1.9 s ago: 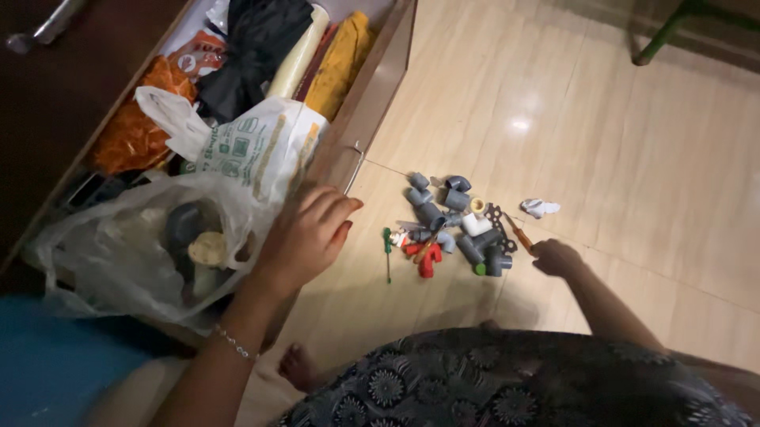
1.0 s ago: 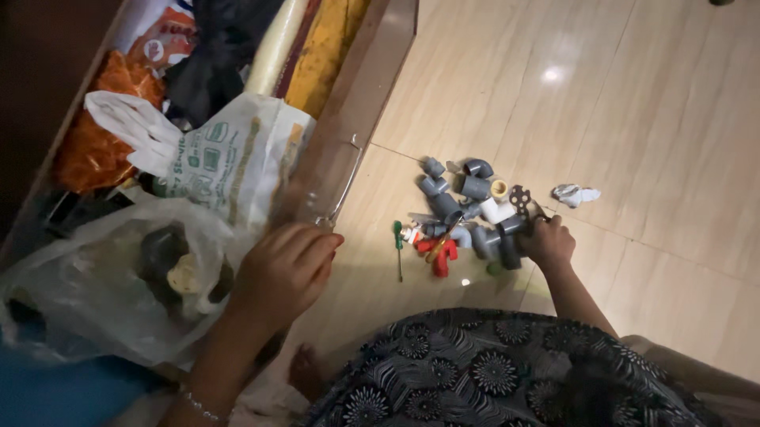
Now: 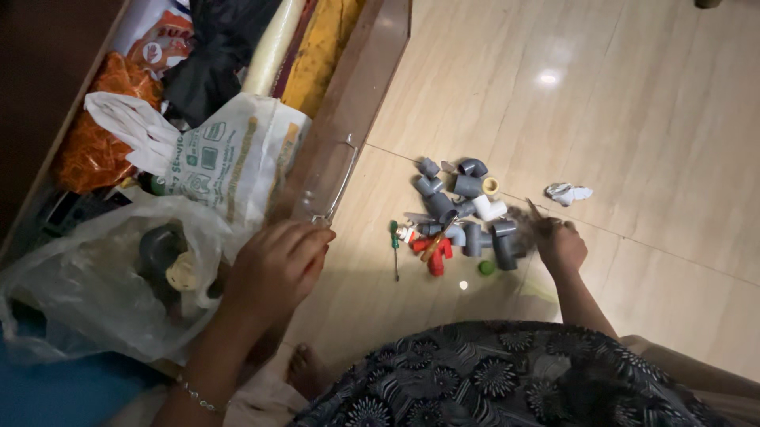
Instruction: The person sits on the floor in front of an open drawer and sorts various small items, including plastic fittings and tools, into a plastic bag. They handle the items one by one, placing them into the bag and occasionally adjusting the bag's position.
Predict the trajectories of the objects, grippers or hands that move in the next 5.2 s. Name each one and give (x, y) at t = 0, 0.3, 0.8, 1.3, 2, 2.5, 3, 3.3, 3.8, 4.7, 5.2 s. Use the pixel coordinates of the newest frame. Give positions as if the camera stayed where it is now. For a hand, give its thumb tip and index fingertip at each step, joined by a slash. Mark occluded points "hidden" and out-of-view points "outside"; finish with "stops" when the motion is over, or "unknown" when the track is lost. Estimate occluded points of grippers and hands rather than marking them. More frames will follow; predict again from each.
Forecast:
black cloth mask with loop: (545, 237) (543, 234) (564, 210) (558, 204) (449, 237) (436, 213) (444, 213) (449, 216) (387, 245) (351, 222) (362, 240)
crumpled white wrapper: (568, 193) (568, 193) (567, 194) (522, 209) (402, 250) (307, 234) (202, 226) (203, 231) (204, 242) stops
orange-handled screwdriver: (538, 216) (533, 217) hidden hidden (423, 222) (413, 214) (419, 216) (426, 217) hidden hidden hidden
flat black multi-hole wrench: (524, 223) (520, 222) (542, 197) (544, 186) (440, 201) (438, 171) (447, 176) (448, 170) (345, 205) (345, 198) (321, 190)
left hand: (321, 250)/(325, 236) (319, 252)/(324, 236) (325, 247)/(329, 233) (329, 250)/(334, 234) (398, 288)/(386, 234) (305, 257)/(289, 217) (201, 235)/(200, 223) (212, 222)/(199, 205) (365, 230)/(372, 217) (370, 238)/(363, 225) (344, 224)/(342, 212)
right hand: (545, 232)/(548, 224) (541, 231)/(540, 223) (560, 205)/(563, 198) (547, 202)/(561, 202) (435, 250)/(430, 231) (419, 221)/(414, 220) (426, 223)/(422, 218) (427, 220)/(427, 211) (376, 256)/(364, 219) (369, 242)/(349, 212) (373, 256)/(356, 231)

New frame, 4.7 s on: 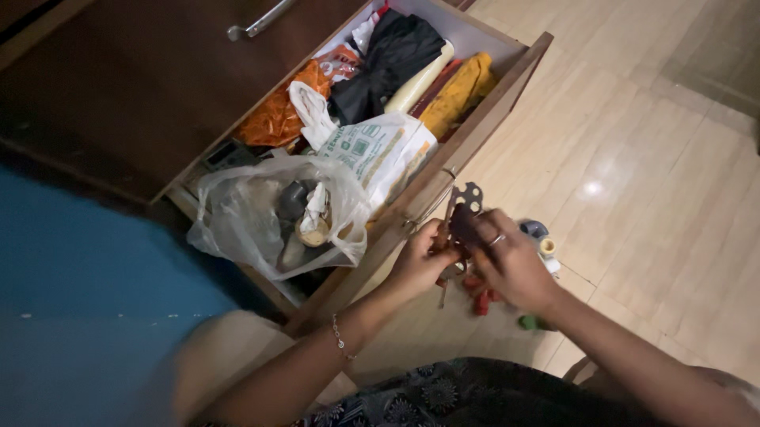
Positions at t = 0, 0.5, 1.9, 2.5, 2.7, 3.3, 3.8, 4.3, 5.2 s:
black cloth mask with loop: (465, 228) (464, 247) (483, 227) (492, 222) (490, 229) (493, 236) (493, 236) (492, 235) (470, 239)
flat black multi-hole wrench: (465, 206) (445, 194) (288, 225) (280, 244) (277, 251) stops
translucent plastic bag: (283, 213) (283, 213) (292, 216) (292, 220) (300, 222) (293, 204) (283, 185) (279, 183) (261, 190)
left hand: (462, 250)/(458, 237) (443, 231)/(443, 222) (272, 209)/(275, 204) (332, 193)/(316, 201) (266, 158)/(250, 179) (236, 131)/(218, 143) (262, 140)/(246, 147) (234, 142)/(215, 150) (451, 239)/(445, 239)
right hand: (474, 250)/(468, 218) (468, 264)/(462, 238) (495, 246)/(481, 219) (496, 243)/(498, 215) (495, 248)/(494, 219) (495, 250)/(495, 225) (496, 250)/(493, 225) (495, 251)/(496, 227) (494, 249)/(475, 223)

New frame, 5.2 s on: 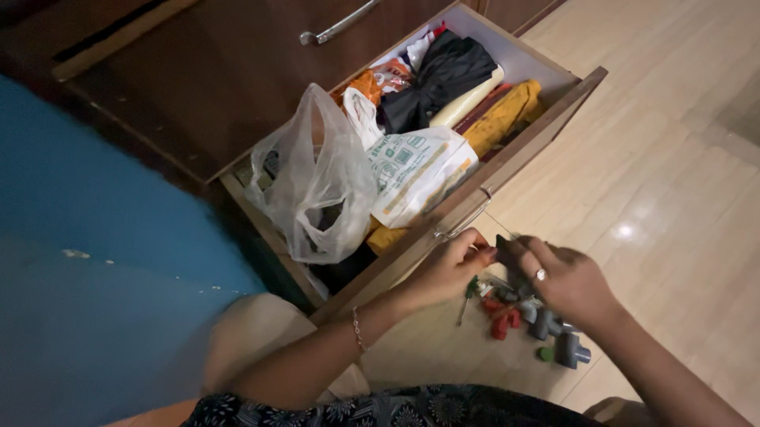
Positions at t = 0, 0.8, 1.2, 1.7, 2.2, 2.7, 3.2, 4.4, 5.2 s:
black cloth mask with loop: (511, 259) (498, 263) (500, 254) (517, 246) (516, 249) (515, 250) (519, 252) (543, 260) (626, 323)
orange-handled screwdriver: hidden (478, 238) (463, 217) (298, 132) (394, 198) (330, 213) hidden (325, 245) (325, 245)
translucent plastic bag: (315, 184) (315, 184) (315, 184) (331, 186) (348, 199) (329, 198) (314, 198) (333, 212) (336, 208)
left hand: (490, 256)/(483, 255) (482, 248)/(483, 238) (465, 221)/(467, 212) (317, 136)/(309, 130) (401, 203)/(394, 199) (333, 201)/(332, 197) (346, 214)/(345, 205) (368, 161)/(352, 168) (497, 298)/(515, 285)
right hand: (534, 272)/(517, 243) (497, 287)/(499, 244) (519, 287)/(496, 254) (538, 276)/(516, 239) (532, 277)/(514, 242) (532, 272)/(514, 240) (533, 272)/(521, 243) (559, 277)/(548, 255) (626, 316)/(617, 317)

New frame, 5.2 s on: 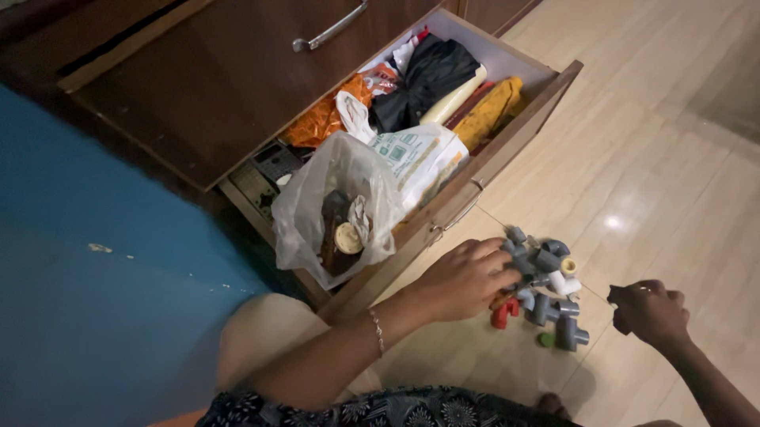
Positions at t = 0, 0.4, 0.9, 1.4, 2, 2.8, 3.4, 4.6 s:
black cloth mask with loop: (620, 306) (615, 308) (606, 316) (573, 340) (558, 289) (516, 263) (501, 252) (516, 248)
gray PVC tee fitting: (570, 334) (570, 334) (570, 334) (574, 321) (537, 272) (466, 246) (464, 227) (456, 216)
left hand: (497, 286)/(513, 272) (469, 277)/(475, 268) (466, 286)/(470, 271) (457, 285)/(461, 271) (487, 279)/(481, 260) (504, 285)/(502, 254) (482, 266)/(484, 234) (480, 250)/(473, 224)
right hand: (619, 300)/(611, 302) (611, 299)/(612, 289) (600, 309)/(593, 311) (559, 327)/(582, 336) (540, 282)/(551, 295) (516, 270)/(516, 248) (502, 268)/(493, 241) (522, 262)/(513, 228)

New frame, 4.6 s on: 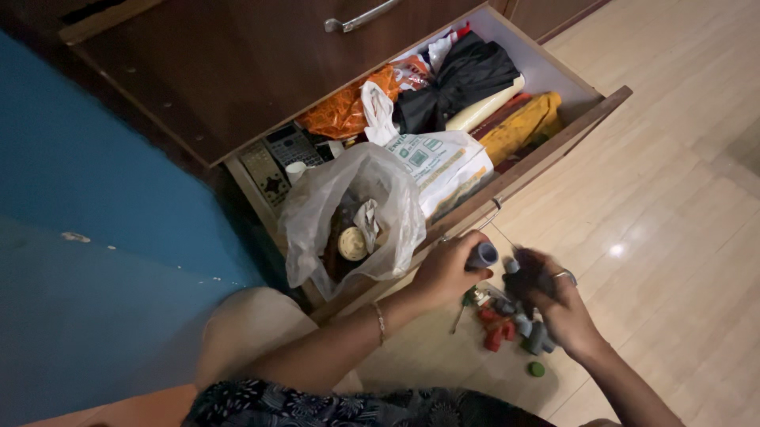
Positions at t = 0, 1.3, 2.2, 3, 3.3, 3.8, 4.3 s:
black cloth mask with loop: (526, 278) (530, 283) (533, 267) (541, 257) (542, 272) (500, 280) (518, 293)
gray PVC tee fitting: (481, 255) (497, 258) (510, 279) (521, 275) (516, 275) (498, 270) (489, 267)
left hand: (489, 276)/(485, 247) (501, 279)/(489, 251) (505, 270)/(510, 298) (510, 281)/(511, 310) (518, 302)/(492, 293) (486, 296)/(483, 259) (493, 289)/(489, 249)
right hand: (530, 293)/(526, 256) (546, 268)/(550, 258) (524, 284)/(530, 247) (545, 269)/(544, 243) (550, 266)/(542, 258) (506, 301)/(506, 282) (507, 296)/(510, 267)

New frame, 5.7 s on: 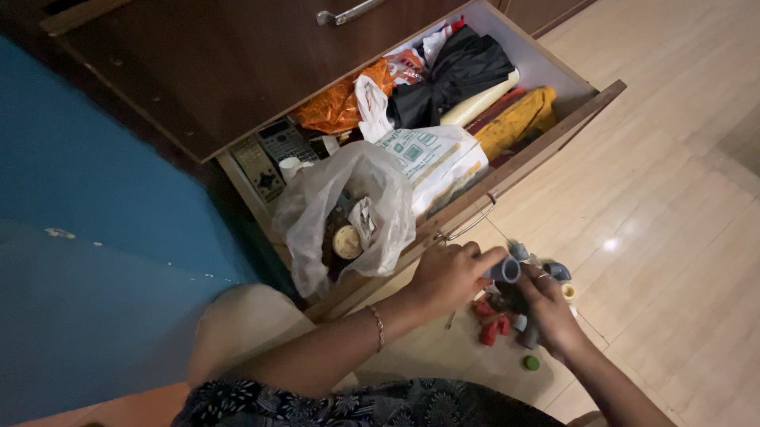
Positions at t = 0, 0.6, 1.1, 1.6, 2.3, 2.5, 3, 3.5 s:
black cloth mask with loop: (515, 291) (522, 276) (518, 280) (518, 287) (537, 282) (546, 280) (542, 285) (540, 289)
gray PVC tee fitting: (503, 269) (493, 266) (496, 269) (499, 272) (508, 256) (485, 259) (425, 174) (391, 149)
left hand: (488, 282)/(503, 253) (485, 285)/(479, 260) (488, 289)/(490, 260) (483, 275)/(492, 258) (512, 279)/(501, 247) (467, 289)/(481, 251) (424, 191)/(413, 151) (391, 174)/(383, 142)
right hand: (522, 276)/(505, 273) (519, 281)/(515, 265) (506, 284)/(512, 266) (510, 294)/(498, 274) (526, 285)/(535, 247) (544, 282)/(543, 250) (535, 291)/(532, 263) (534, 292)/(531, 269)

